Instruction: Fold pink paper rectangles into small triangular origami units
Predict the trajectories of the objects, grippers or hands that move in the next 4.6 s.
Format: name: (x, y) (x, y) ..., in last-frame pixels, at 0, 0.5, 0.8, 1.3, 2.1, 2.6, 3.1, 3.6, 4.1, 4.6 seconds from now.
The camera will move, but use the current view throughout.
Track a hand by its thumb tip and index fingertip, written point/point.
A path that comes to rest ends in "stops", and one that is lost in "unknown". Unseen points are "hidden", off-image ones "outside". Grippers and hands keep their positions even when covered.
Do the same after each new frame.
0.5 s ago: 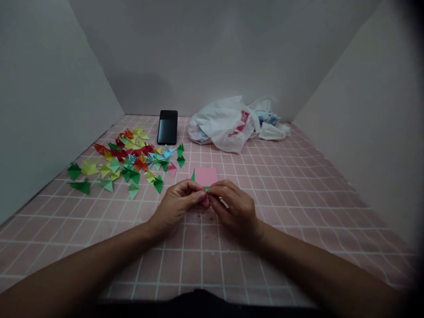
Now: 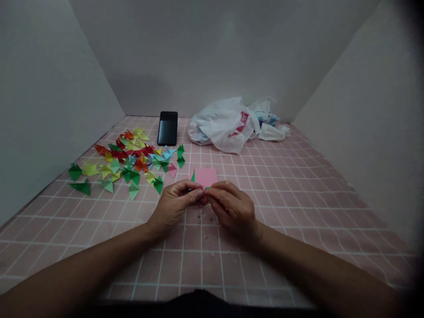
right hand: (210, 195)/(203, 196) (211, 193)/(204, 195) (211, 194)/(205, 196) (212, 194)/(205, 196) (210, 194)/(206, 198) (209, 195)/(205, 200) (212, 192)/(208, 197) (203, 199)/(204, 208) (202, 196)/(203, 203) (205, 189)/(207, 196)

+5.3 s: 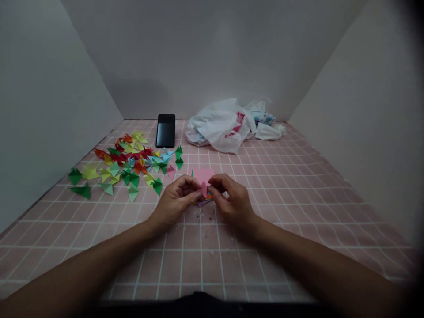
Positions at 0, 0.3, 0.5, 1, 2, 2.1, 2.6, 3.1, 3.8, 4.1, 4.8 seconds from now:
right hand: (211, 187)/(209, 187) (211, 187)/(208, 188) (210, 190)/(207, 190) (210, 193)/(206, 190) (213, 186)/(208, 190) (213, 186)/(209, 190) (211, 185)/(208, 190) (209, 188)/(208, 194) (207, 192)/(200, 195) (213, 184)/(210, 186) (209, 186)/(206, 191)

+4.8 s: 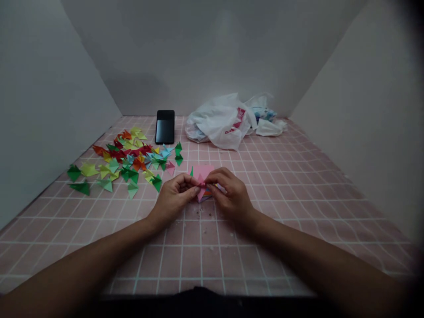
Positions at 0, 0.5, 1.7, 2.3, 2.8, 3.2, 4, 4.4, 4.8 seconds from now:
pink origami crane: (201, 187) (202, 189) (201, 191) (200, 190) (202, 190) (199, 184) (200, 183) (201, 183) (195, 179)
left hand: (202, 189)/(197, 186) (204, 190)/(198, 187) (204, 189)/(197, 187) (203, 188)/(198, 187) (204, 190)/(198, 188) (201, 187)/(194, 185) (197, 187)/(196, 188) (199, 187)/(195, 186) (195, 182)/(191, 181)
right hand: (208, 183)/(205, 188) (210, 184)/(205, 189) (210, 182)/(205, 187) (209, 182)/(205, 185) (213, 183)/(207, 190) (215, 178)/(210, 184) (206, 183)/(209, 187) (208, 182)/(210, 182) (215, 178)/(212, 178)

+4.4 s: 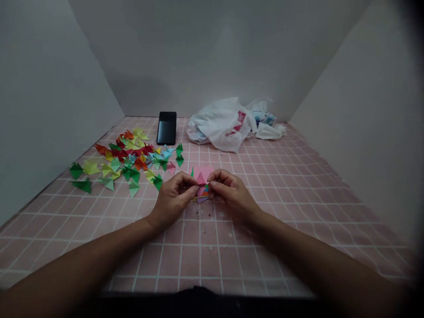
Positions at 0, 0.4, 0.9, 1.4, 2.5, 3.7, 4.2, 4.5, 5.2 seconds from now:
pink origami crane: (201, 183) (195, 179) (130, 165) (116, 193) stops
pink paper sheet: (205, 173) (205, 173) (205, 173) (205, 173) (203, 175) (207, 173) (206, 179) (206, 182) (206, 185)
left hand: (199, 187)/(195, 187) (195, 183)/(192, 182) (131, 168)/(128, 168) (112, 193)/(114, 194) (196, 181)/(199, 177) (199, 180)/(201, 180) (202, 185)/(202, 186) (200, 184)/(201, 184) (201, 191)/(203, 173)
right hand: (209, 183)/(210, 183) (215, 179)/(212, 179) (213, 179)/(211, 178) (212, 179)/(212, 177) (211, 183)/(206, 182) (213, 173)/(211, 178) (213, 181)/(213, 188) (213, 179)/(211, 185) (207, 192)/(202, 177)

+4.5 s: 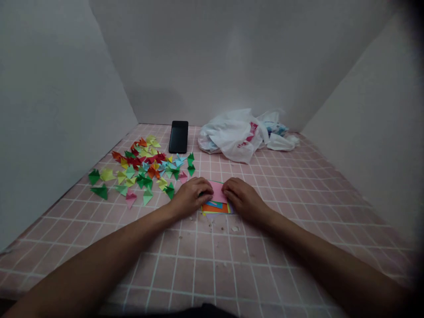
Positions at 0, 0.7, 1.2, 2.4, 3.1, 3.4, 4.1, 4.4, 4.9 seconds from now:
left hand: (212, 195)/(213, 196) (214, 203)/(216, 184) (214, 206)/(217, 186) (209, 206)/(214, 200) (210, 193)/(212, 197) (208, 194)/(211, 198) (212, 201)/(213, 198) (214, 201)/(216, 196) (213, 189)/(210, 190)
right hand: (225, 191)/(224, 197) (219, 205)/(215, 188) (221, 203)/(216, 191) (226, 203)/(226, 207) (227, 194)/(224, 198) (230, 193)/(227, 196) (226, 200)/(224, 205) (228, 195)/(224, 199) (231, 188)/(231, 190)

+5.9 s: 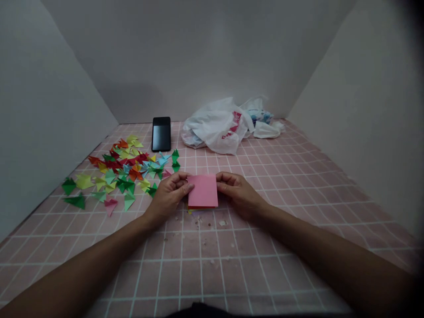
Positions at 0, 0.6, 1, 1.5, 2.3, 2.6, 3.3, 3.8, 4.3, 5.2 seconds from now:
pink paper sheet: (203, 191) (197, 185) (215, 211) stops
pink paper sheet: hidden (218, 171) (224, 164) (204, 196) (202, 198) (203, 200) (204, 194) (203, 196) (204, 195) (202, 192)
left hand: (196, 184)/(192, 179) (186, 180)/(186, 175) (194, 193)/(199, 192) (203, 191)/(202, 195) (192, 191)/(196, 196) (195, 193)/(197, 197) (200, 192)/(199, 195) (198, 189)/(196, 195) (201, 191)/(198, 194) (200, 187)/(195, 198)
right hand: (212, 186)/(213, 185) (227, 168)/(231, 172) (233, 162)/(236, 165) (205, 192)/(205, 191) (220, 191)/(216, 194) (216, 193)/(210, 193) (209, 189)/(211, 201) (205, 195)/(203, 198) (206, 193)/(204, 193) (215, 195)/(201, 193)

